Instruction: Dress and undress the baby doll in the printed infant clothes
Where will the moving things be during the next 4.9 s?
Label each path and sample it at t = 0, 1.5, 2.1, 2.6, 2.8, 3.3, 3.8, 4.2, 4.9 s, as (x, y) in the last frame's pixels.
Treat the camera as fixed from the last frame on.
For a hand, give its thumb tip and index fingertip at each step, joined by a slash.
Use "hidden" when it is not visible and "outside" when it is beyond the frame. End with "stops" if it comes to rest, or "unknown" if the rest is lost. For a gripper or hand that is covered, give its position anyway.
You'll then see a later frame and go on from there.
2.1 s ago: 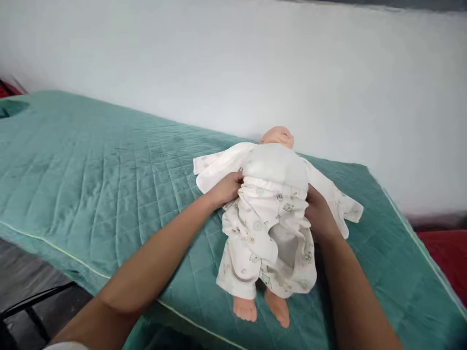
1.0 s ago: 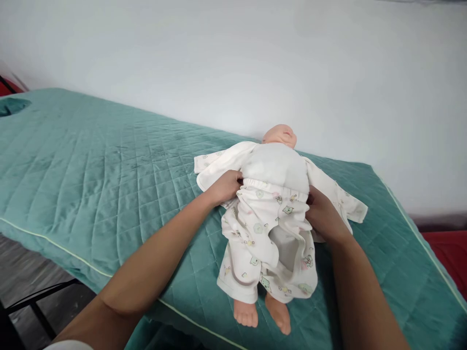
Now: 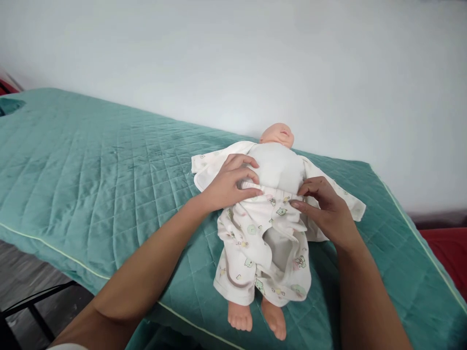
printed infant pants: (264, 239) (262, 229) (257, 226) (259, 226) stops
left hand: (262, 191)/(256, 186) (250, 169)/(239, 169) (242, 167)/(236, 170) (238, 169)/(241, 168) (241, 171)/(243, 173) (246, 174)/(249, 176) (247, 167)/(248, 172) (239, 183)/(248, 177) (238, 181)/(245, 177)
right hand: (292, 200)/(300, 196) (303, 176)/(308, 181) (301, 190)/(299, 187) (294, 194)/(290, 187) (293, 195)/(289, 186) (288, 193)/(286, 182) (292, 187)/(287, 183) (290, 188)/(291, 186) (295, 196)/(299, 195)

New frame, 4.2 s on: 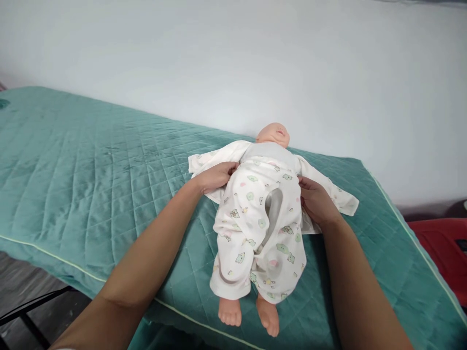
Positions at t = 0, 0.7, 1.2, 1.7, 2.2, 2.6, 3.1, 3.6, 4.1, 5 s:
left hand: (238, 181)/(247, 176) (237, 179)/(243, 175) (237, 176)/(243, 176) (254, 179)/(260, 172) (253, 173)/(257, 170) stops
right hand: (288, 185)/(288, 183) (292, 193)/(296, 192) (292, 187)/(294, 188) (285, 187)/(281, 179) (285, 183)/(283, 179) (285, 183)/(282, 179) (284, 184)/(282, 179) (284, 185)/(282, 179) (286, 185)/(284, 181) (289, 178)/(292, 179)

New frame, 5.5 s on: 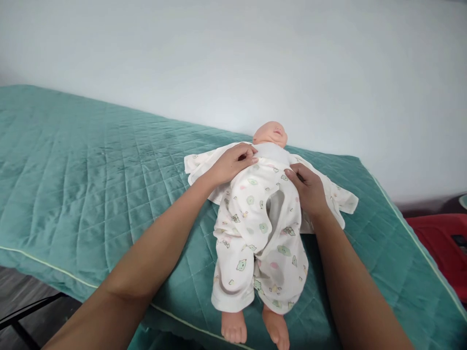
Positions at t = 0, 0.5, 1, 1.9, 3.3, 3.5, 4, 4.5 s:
printed infant pants: (261, 230) (263, 227) (262, 228) (262, 224) (255, 223) (255, 223) (255, 218) (257, 215)
left hand: (258, 159)/(246, 163) (253, 145)/(249, 149) (252, 147)/(249, 152) unknown
right hand: (286, 170)/(292, 181) (283, 153)/(289, 165) (284, 157)/(285, 165) (286, 157)/(278, 152) (265, 174)/(268, 183) (275, 172)/(277, 182) (249, 307)/(242, 296) (252, 283)/(244, 274)

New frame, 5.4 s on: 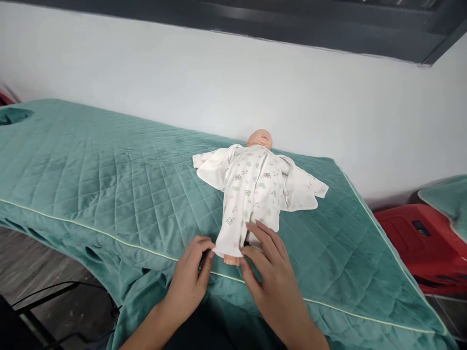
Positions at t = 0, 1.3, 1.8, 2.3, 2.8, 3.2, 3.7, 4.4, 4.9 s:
printed infant pants: (251, 199) (254, 200) (254, 207) (254, 208) (254, 204) (254, 208) (254, 211) (256, 204) (255, 211)
left hand: (209, 252)/(217, 247) (252, 255)/(261, 251) (229, 180)/(234, 177) (241, 153)/(239, 159) (238, 158)/(238, 161) (237, 148)/(234, 154) (241, 153)/(250, 149) (256, 146)/(248, 148) (250, 146)/(253, 147)
right hand: (251, 258)/(241, 255) (275, 265)/(273, 260) (289, 230)/(288, 232) (273, 155)/(275, 160) (273, 162)/(273, 166) (275, 157)/(274, 163) (273, 156)/(270, 154) (265, 151)/(273, 159) (268, 150)/(271, 153)

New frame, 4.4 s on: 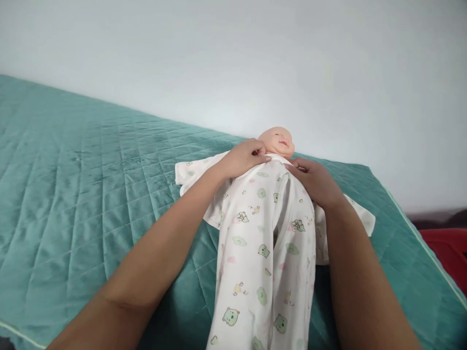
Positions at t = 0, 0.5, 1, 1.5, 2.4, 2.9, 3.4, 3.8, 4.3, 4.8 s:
printed infant pants: (267, 251) (264, 254) (260, 245) (262, 248) (268, 231) (270, 232) (264, 241) (263, 242) (271, 245) (274, 258)
baby doll: (269, 216) (269, 216) (269, 216) (269, 216) (275, 212) (279, 217) (274, 226) stops
left hand: (270, 155)/(257, 159) (259, 153)/(264, 154) (238, 173)/(245, 162) (232, 250)/(242, 243) (251, 242)/(254, 226) (241, 227)/(238, 226) (224, 255)/(238, 252) (222, 252)/(230, 251) (231, 254)/(230, 260) (220, 236)/(228, 233)
right hand: (284, 163)/(295, 176) (287, 161)/(291, 165) (302, 185)/(291, 171) (297, 269)/(289, 240) (283, 250)/(277, 231) (288, 256)/(284, 233) (293, 253)/(284, 248) (300, 252)/(298, 259) (314, 250)/(305, 251) (320, 305)/(310, 295)

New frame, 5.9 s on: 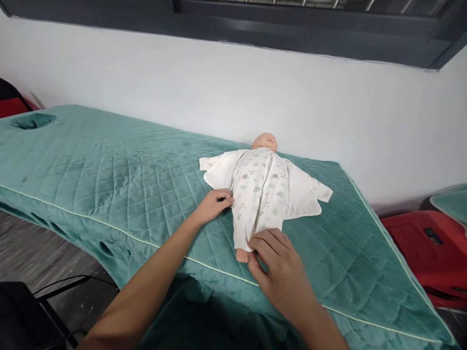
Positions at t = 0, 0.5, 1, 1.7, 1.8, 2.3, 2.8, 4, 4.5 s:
right hand: (253, 248)/(247, 252) (254, 251)/(245, 250) (257, 245)/(251, 241) (265, 262)/(254, 252) (271, 266)/(262, 251) (271, 254)/(271, 245) (277, 261)/(276, 263) (255, 248)/(243, 241) (252, 251)/(246, 252)

